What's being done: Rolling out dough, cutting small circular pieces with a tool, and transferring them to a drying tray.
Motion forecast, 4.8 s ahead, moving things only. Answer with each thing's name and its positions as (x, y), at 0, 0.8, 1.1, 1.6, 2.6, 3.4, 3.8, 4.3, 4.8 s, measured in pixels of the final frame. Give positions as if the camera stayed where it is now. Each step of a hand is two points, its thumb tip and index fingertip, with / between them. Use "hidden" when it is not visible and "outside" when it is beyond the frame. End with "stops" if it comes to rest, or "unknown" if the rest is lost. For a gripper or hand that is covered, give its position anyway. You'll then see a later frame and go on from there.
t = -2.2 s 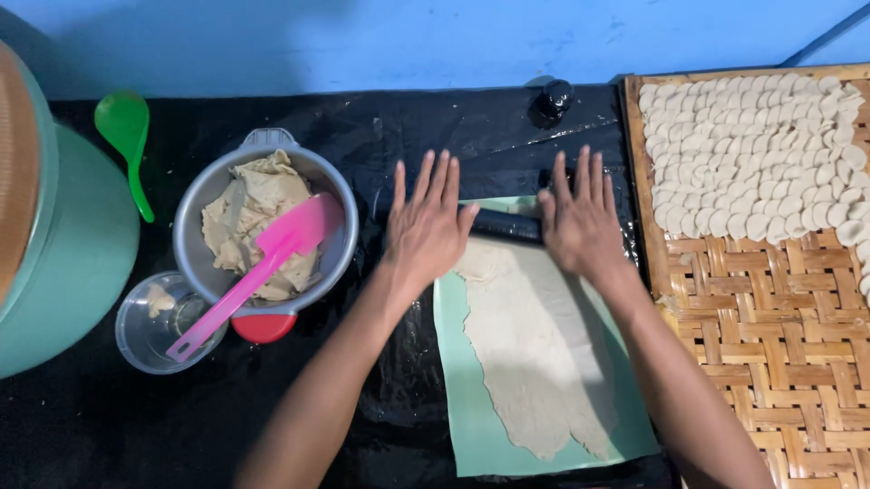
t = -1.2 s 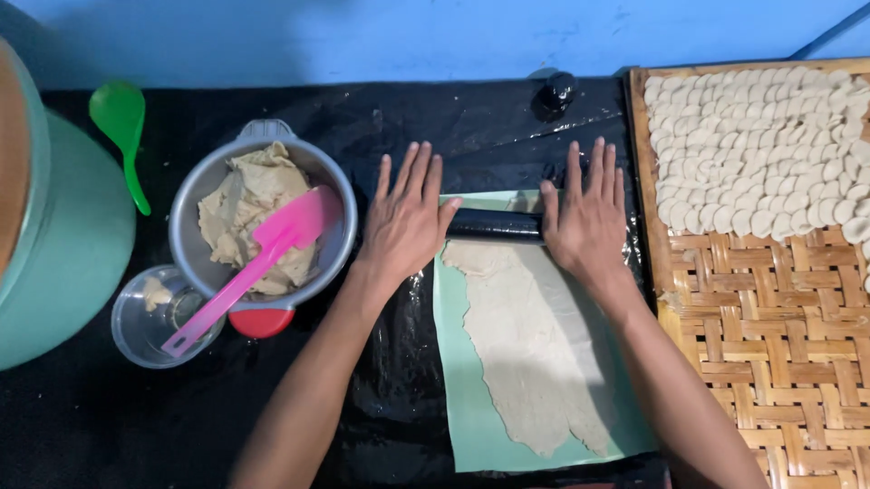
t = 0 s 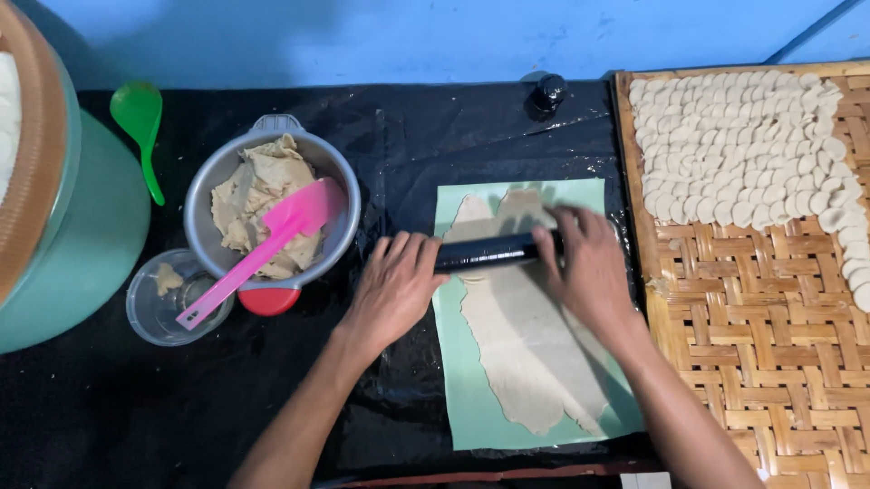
black rolling pin: (487, 253) (494, 291) (495, 316) (490, 335) (497, 261) (505, 326) (404, 240) (379, 249) (379, 249)
light green mat: (536, 312) (536, 312) (536, 312) (536, 312) (536, 312) (536, 312) (536, 312) (539, 271) (544, 287)
flat sheet of dough: (526, 311) (526, 311) (526, 311) (526, 311) (526, 311) (526, 311) (526, 311) (534, 270) (536, 280)
left hand: (444, 282)/(436, 248) (452, 307)/(435, 250) (444, 349)/(439, 301) (467, 356)/(463, 314) (473, 232)/(456, 185) (471, 343)/(467, 306) (408, 282)/(383, 263) (450, 291)/(429, 258) (458, 165)/(460, 157)
right hand: (537, 232)/(550, 210) (512, 276)/(536, 229) (518, 348)/(534, 297) (521, 437)/(519, 346) (535, 218)/(560, 179) (560, 373)/(575, 329) (593, 358)/(613, 325) (639, 361)/(651, 352) (644, 325)/(670, 325)

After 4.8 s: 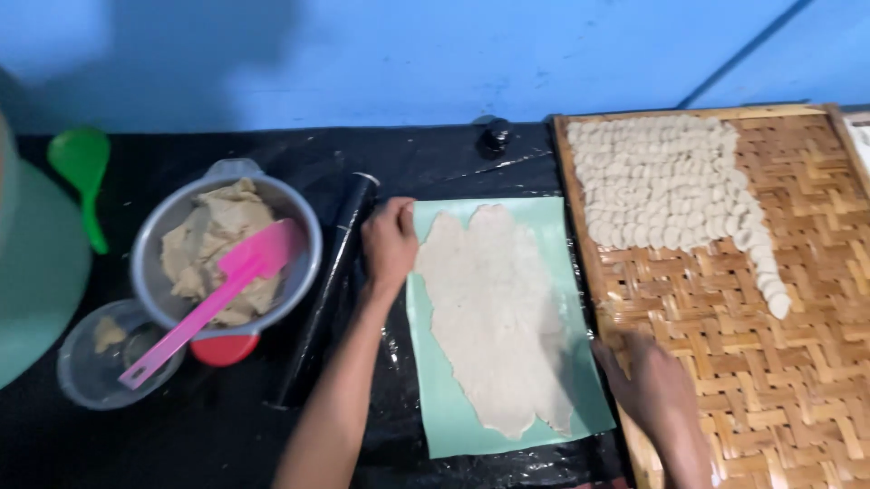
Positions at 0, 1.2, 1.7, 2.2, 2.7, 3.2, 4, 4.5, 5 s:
small black round cutter: (496, 136) (423, 249) (419, 249) (423, 247) (408, 278) (411, 274) (452, 248) (498, 232) (482, 228)
left hand: (410, 208)/(411, 200) (403, 213)/(397, 222) (404, 216)/(397, 224) (404, 215)/(399, 222) (402, 214)/(397, 221) (402, 214)/(397, 221) (405, 216)/(400, 222) stops
right hand: (596, 348)/(619, 344) (419, 265)/(445, 245) (416, 261)/(436, 239) (422, 262)/(444, 240) (406, 294)/(425, 268) (413, 286)/(434, 258) (445, 256)/(471, 237) (488, 241)/(517, 219) (474, 228)/(503, 223)

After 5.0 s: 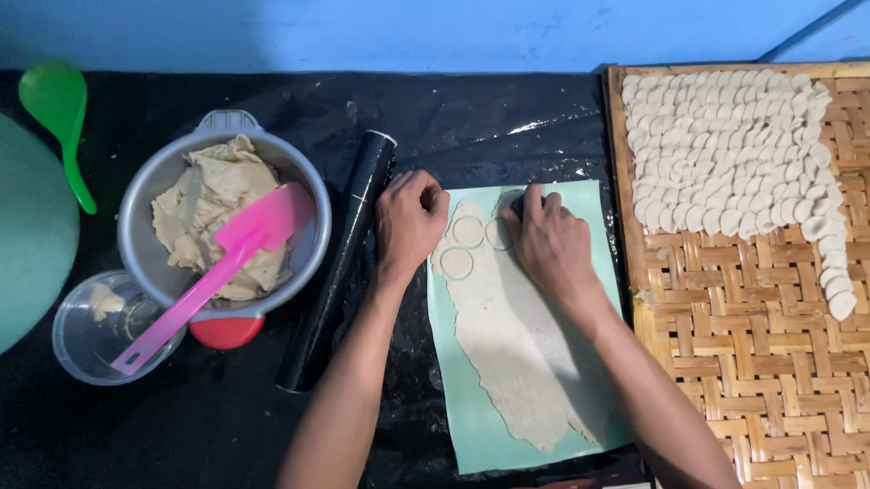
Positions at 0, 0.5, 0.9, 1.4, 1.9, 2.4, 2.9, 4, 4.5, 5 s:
small black round cutter: (522, 208) (579, 205) (486, 275) (456, 278) (489, 268) (480, 247) (479, 247) (548, 221) (535, 261) (463, 314)
left hand: (438, 188)/(433, 195) (436, 185)/(433, 188) (427, 178)/(428, 178) stops
right hand: (510, 205)/(541, 202) (562, 206)/(586, 202) (474, 285)/(503, 255) (443, 283)/(475, 270) (467, 279)/(494, 263) (460, 254)/(492, 247) (468, 259)/(496, 243) (530, 225)/(564, 221) (522, 265)/(550, 245) (444, 332)/(475, 306)

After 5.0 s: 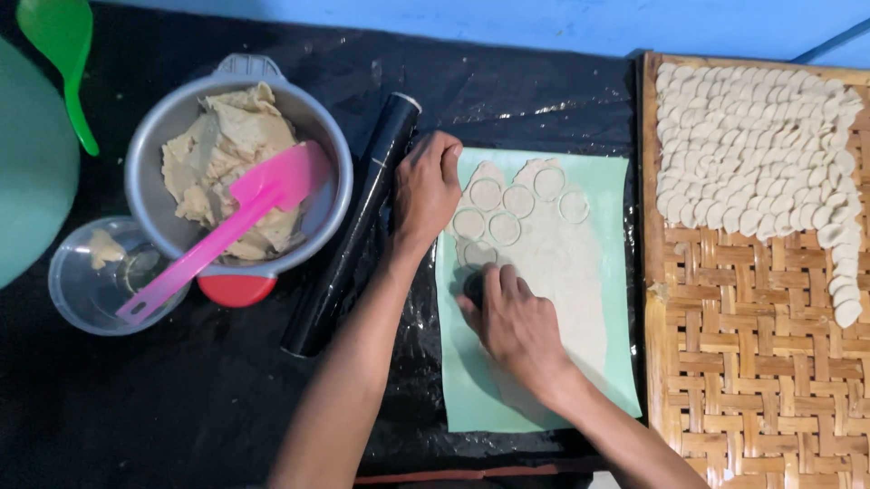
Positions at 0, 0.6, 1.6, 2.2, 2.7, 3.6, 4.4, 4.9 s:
small black round cutter: (477, 287) (497, 284) (509, 272) (531, 240) (529, 246) (541, 213) (485, 292) (470, 285)
light green mat: (536, 288) (536, 288) (536, 288) (536, 288) (536, 288) (536, 288) (515, 257) (519, 254)
flat sheet of dough: (529, 285) (529, 285) (529, 285) (529, 285) (529, 285) (529, 285) (509, 253) (514, 250)
left hand: (455, 148)/(452, 148) (456, 147)/(454, 149) (455, 149)/(452, 151) (456, 149)/(453, 150) (456, 150)/(455, 152) (455, 153)/(456, 150) (432, 127)/(429, 119) (433, 125)/(430, 119)
right hand: (457, 303)/(490, 280) (476, 301)/(505, 283) (496, 280)/(528, 264) (515, 246)/(550, 241) (515, 256)/(548, 246) (526, 214)/(561, 208) (467, 307)/(495, 274) (455, 298)/(482, 270)

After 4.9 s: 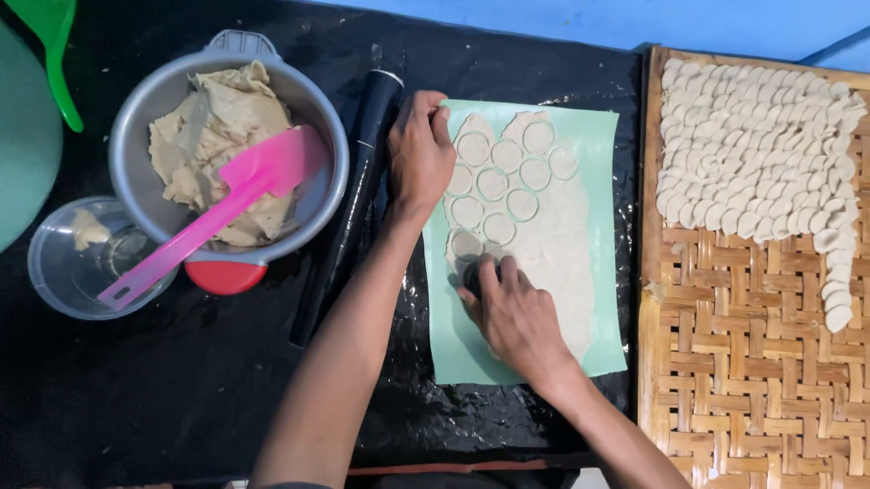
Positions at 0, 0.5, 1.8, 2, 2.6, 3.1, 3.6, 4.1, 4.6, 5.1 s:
small black round cutter: (474, 276) (476, 276) (509, 261) (549, 240) (541, 237) (577, 224) (561, 199) (596, 200) (634, 203) (626, 166)
light green mat: (526, 240) (526, 240) (526, 240) (526, 240) (526, 240) (526, 240) (526, 240) (526, 240) (532, 260) (534, 253)
flat sheet of dough: (519, 238) (519, 238) (519, 238) (519, 238) (519, 238) (519, 238) (519, 238) (519, 238) (524, 256) (526, 247)
left hand: (443, 109)/(440, 102) (446, 109)/(444, 101) (449, 108)/(446, 101) (449, 108)/(446, 102) (451, 110)/(449, 102) (453, 110)/(450, 103) (451, 110)/(448, 103) (451, 113)/(450, 107) (457, 126)/(460, 103) (454, 119)/(458, 105)
right hand: (460, 289)/(488, 261) (465, 283)/(496, 258) (495, 269)/(529, 254) (529, 243)/(559, 232) (522, 247)/(551, 233) (555, 230)/(581, 219) (544, 199)/(587, 191) (572, 203)/(593, 199) (622, 194)/(642, 197) (642, 122)/(621, 137)

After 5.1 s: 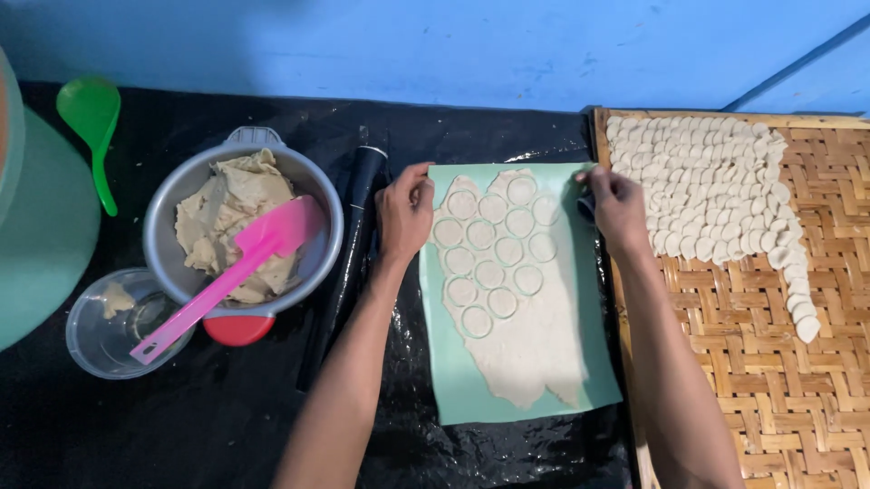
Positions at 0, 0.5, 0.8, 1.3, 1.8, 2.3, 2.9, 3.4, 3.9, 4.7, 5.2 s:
small black round cutter: (589, 205) (575, 220) (514, 299) (479, 338) (483, 334) (504, 313) (521, 306) (527, 289) (538, 292) (541, 258) (496, 411)
light green mat: (517, 291) (511, 275) (504, 274) stops
flat sheet of dough: (510, 287) (503, 271) stops
left hand: (428, 181)/(431, 169) (423, 175)/(418, 162) (416, 173)/(410, 161) (415, 174)/(409, 163) (418, 175)/(413, 163) (417, 176)/(413, 164) (419, 176)/(413, 164) (420, 177)/(414, 165) (422, 176)/(415, 165) (421, 176)/(415, 166) (429, 170)/(422, 158)
right hand: (593, 166)/(580, 181) (556, 218)/(589, 215) (497, 314)/(515, 288) (463, 346)/(501, 333) (468, 345)/(496, 328) (487, 320)/(522, 317) (509, 311)/(534, 307) (510, 294)/(542, 289) (527, 294)/(546, 294) (528, 263)/(556, 256) (491, 424)/(512, 390)

